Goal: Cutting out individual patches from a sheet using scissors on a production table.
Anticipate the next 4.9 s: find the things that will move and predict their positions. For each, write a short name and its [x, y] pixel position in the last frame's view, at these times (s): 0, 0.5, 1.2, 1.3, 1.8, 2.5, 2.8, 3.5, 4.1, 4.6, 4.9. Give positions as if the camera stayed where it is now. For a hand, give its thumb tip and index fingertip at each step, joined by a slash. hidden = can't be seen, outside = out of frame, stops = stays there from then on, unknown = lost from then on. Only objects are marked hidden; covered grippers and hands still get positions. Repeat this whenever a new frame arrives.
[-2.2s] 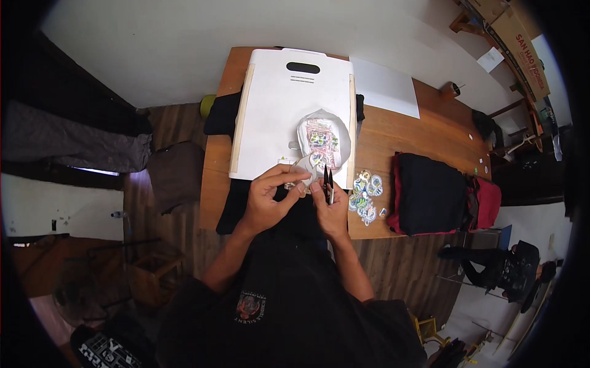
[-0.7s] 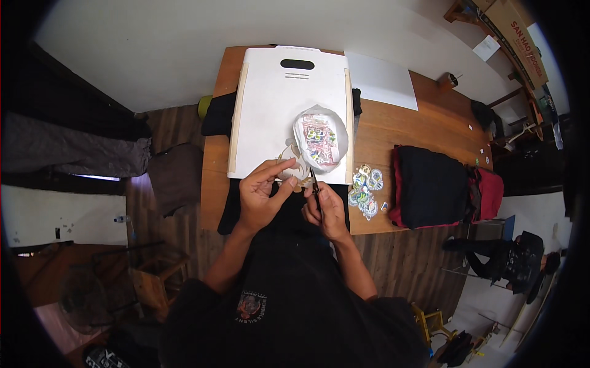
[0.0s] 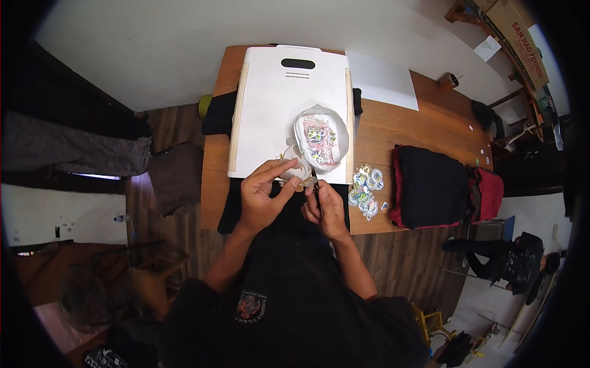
small black thread snips: [316, 189] [316, 189] [317, 189] [317, 189] [317, 189] [316, 189] [316, 189] [323, 183] [333, 167] [343, 175] [339, 174]
white and gold patch sheet: [298, 171] [298, 171] [298, 171] [298, 171] [298, 171] hidden hidden [295, 172] [305, 171] [311, 163] [306, 163]

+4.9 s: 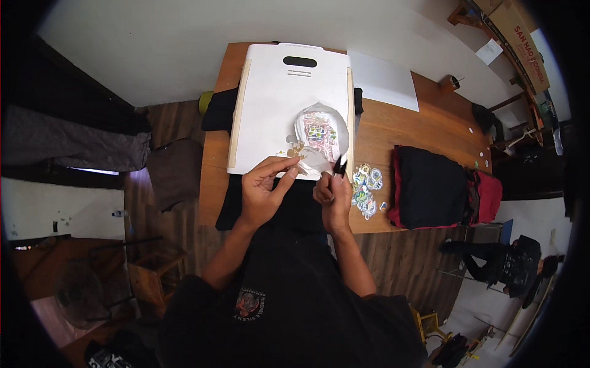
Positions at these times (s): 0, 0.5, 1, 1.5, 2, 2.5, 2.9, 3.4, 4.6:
small black thread snips: [338, 172] [310, 198] [309, 192] stops
right hand: [331, 173]/[318, 171] [311, 200]/[297, 204] [312, 194]/[300, 202] stops

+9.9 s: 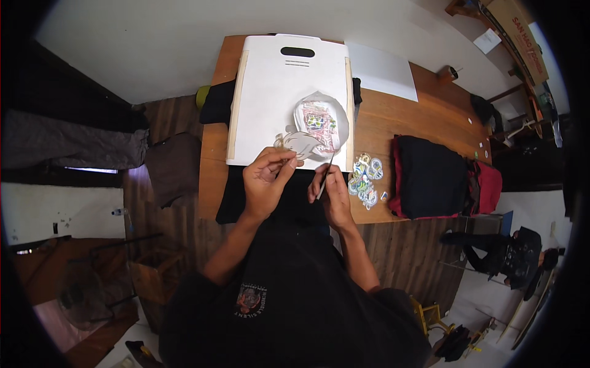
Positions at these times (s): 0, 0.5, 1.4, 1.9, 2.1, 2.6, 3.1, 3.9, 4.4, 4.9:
small black thread snips: [325, 177] [356, 176] [379, 209] [357, 206] [357, 209] [353, 213] [326, 226] [330, 220] [331, 217] [352, 202]
white and gold patch sheet: [297, 145] [337, 164] [362, 165] stops
left hand: [291, 161]/[292, 151] [304, 193]/[306, 187] [261, 201]/[255, 185] [263, 208]/[260, 193] [278, 250]/[289, 244] [303, 236]/[311, 228] [290, 215]/[298, 203] [219, 215]/[203, 218] [206, 222]/[193, 227] [220, 224]/[205, 222]
right hand: [328, 172]/[312, 171] [343, 166]/[341, 168] [369, 205]/[369, 202] [350, 204]/[349, 200] [350, 208]/[349, 203] [345, 209]/[345, 206] [324, 224]/[326, 220] [324, 223]/[326, 218] [326, 218]/[329, 216] [344, 202]/[351, 197]

